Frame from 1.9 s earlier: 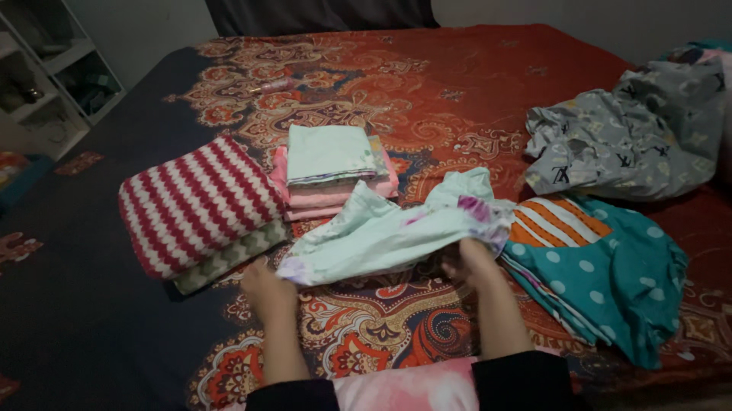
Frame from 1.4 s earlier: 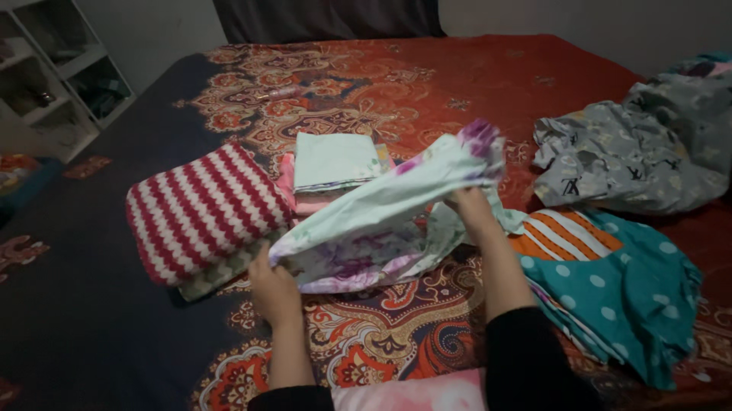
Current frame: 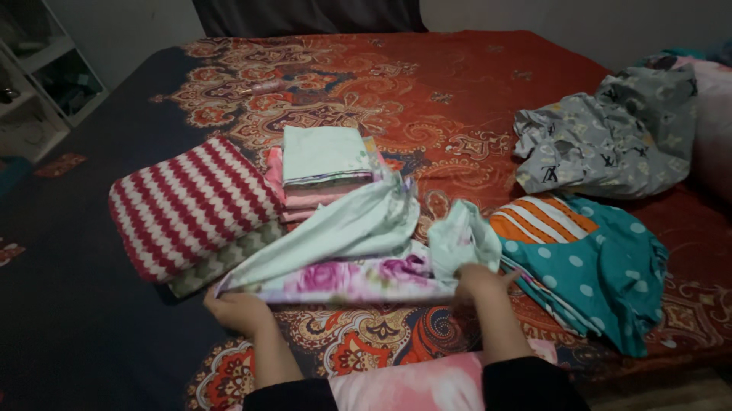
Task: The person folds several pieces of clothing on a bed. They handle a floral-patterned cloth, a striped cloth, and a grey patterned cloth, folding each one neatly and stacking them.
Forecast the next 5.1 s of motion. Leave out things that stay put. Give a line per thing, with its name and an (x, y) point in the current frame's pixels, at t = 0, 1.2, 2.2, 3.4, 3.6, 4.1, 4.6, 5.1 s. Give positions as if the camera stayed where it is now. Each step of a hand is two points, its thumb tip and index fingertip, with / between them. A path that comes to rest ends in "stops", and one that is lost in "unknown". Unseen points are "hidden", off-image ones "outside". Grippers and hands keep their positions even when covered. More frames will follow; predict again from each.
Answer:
mint floral cloth: (366, 251) (375, 268) (376, 263) (374, 276) (374, 272) (378, 231) (382, 245) (387, 249)
left hand: (218, 294)/(213, 286) (250, 297)/(251, 277) (301, 212)/(303, 206) (314, 230)/(314, 224) (302, 224)/(301, 209) (282, 188)/(272, 168) (279, 315)/(279, 305) (324, 313)/(308, 275)
right hand: (456, 297)/(461, 271) (460, 296)/(438, 283) (430, 236)/(434, 234) (441, 270)/(445, 265) (449, 257)/(452, 247) (463, 194)/(463, 187) (466, 261)/(456, 256) (490, 263)/(482, 242)

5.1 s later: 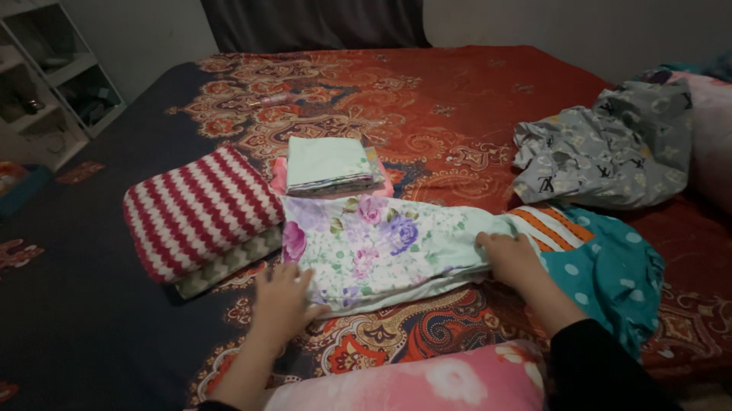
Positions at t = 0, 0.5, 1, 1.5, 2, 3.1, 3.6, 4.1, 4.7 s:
mint floral cloth: (387, 249) (384, 246) (362, 260) (376, 248) (363, 265) (365, 261) (350, 238) (345, 249) (372, 277)
left hand: (325, 308)/(310, 272) (264, 266)/(263, 255) (267, 287)/(265, 267) (256, 275)/(257, 272) (253, 315)/(258, 306) (259, 321)/(255, 311) (223, 272)/(219, 267) (206, 179)/(197, 180) (249, 317)/(255, 314)
right hand: (486, 265)/(479, 244) (486, 207)/(481, 197) (434, 279)/(422, 247) (471, 192)/(472, 196) (478, 279)/(467, 273) (442, 307)/(432, 292) (472, 241)/(476, 245) (489, 193)/(483, 180) (491, 300)/(483, 290)

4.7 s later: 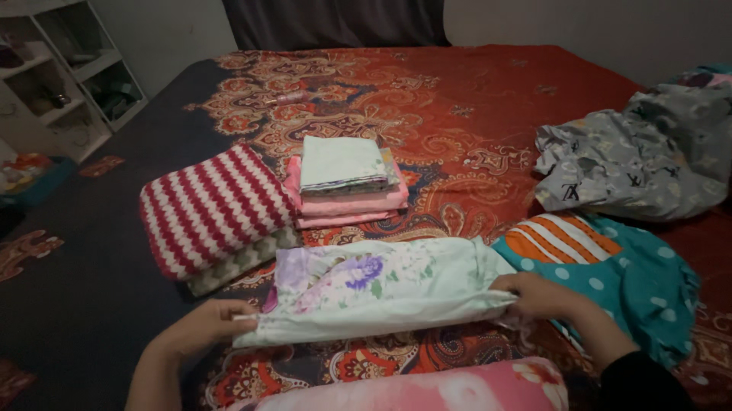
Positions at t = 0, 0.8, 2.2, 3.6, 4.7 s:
mint floral cloth: (383, 288) (372, 262) (375, 272) (419, 261) (416, 261)
left hand: (256, 325)/(262, 321) (257, 258)/(255, 268) (287, 273)/(268, 264) (369, 262)/(354, 239) (363, 277)/(343, 257)
right hand: (508, 317)/(500, 306) (469, 224)/(472, 224) (438, 250)/(446, 231) (426, 257)/(430, 225) (402, 294)/(398, 252)

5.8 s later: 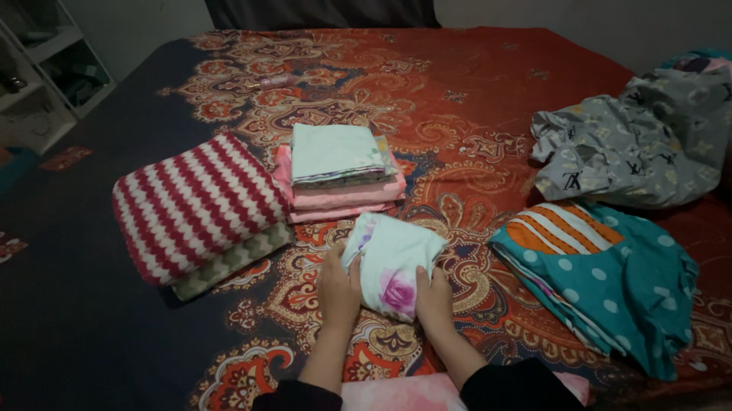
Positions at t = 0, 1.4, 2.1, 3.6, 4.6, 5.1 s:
mint floral cloth: (392, 263) (403, 264) (401, 267) (330, 262) (346, 209) (327, 144)
left hand: (356, 255)/(340, 245) (350, 272)/(350, 274) (371, 283)/(368, 285) (318, 266)/(294, 240) (348, 224)/(287, 204) (329, 165)/(315, 142)
right hand: (420, 266)/(423, 276) (438, 248)/(440, 258) (434, 262)/(435, 265) (372, 270)/(391, 234) (383, 212)/(411, 188) (348, 155)/(355, 146)

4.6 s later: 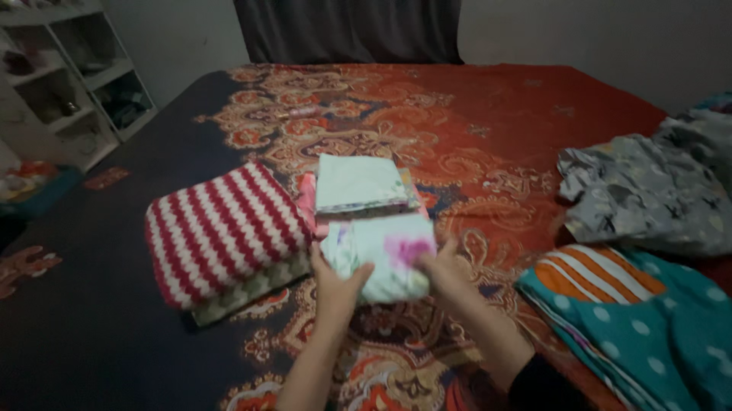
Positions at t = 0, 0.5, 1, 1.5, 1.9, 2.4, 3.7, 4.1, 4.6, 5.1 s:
mint floral cloth: (380, 257) (355, 181) (357, 180) (377, 196) stops
teal polka-dot cloth with orange stripes: (635, 320) (635, 320) (635, 320) (635, 320) (635, 320) (616, 350) (500, 332) (402, 314) (391, 307) (445, 318)
left hand: (372, 262)/(311, 238) (353, 199)/(340, 176) (348, 205)/(334, 188) (409, 288)/(382, 270) (478, 317)/(457, 286) (450, 297)/(445, 288) (427, 301)/(421, 301) (318, 293)/(334, 285) (316, 303)/(319, 281) (325, 296)/(323, 281)
right hand: (408, 252)/(437, 227) (372, 190)/(379, 181) (379, 215)/(383, 193) (441, 296)/(447, 278) (537, 332)/(557, 296) (542, 339)/(538, 312) (439, 314)/(447, 288) (434, 387)/(451, 311) (478, 309)/(466, 311) (654, 358)/(640, 343)

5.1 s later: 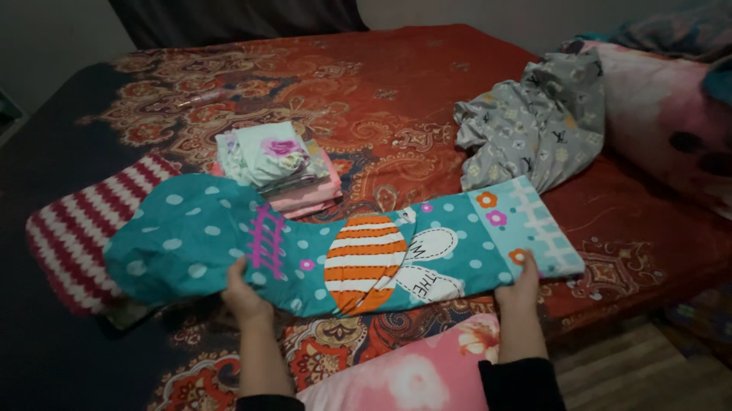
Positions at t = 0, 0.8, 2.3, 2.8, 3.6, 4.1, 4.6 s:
teal polka-dot cloth with orange stripes: (349, 251) (299, 248) (290, 250) (370, 231) (377, 251) (376, 253) (401, 165)
left hand: (239, 260)/(238, 248) (244, 268)/(244, 252) (250, 274)/(251, 257) (377, 272)/(368, 251) (354, 257)/(343, 232) (336, 263)/(304, 241) (364, 188)/(335, 158)
right hand: (525, 248)/(517, 240) (398, 294)/(361, 289) (337, 301)/(328, 287) (442, 221)/(417, 216) (398, 253)/(398, 235) (409, 267)/(435, 236) (435, 190)/(455, 166)

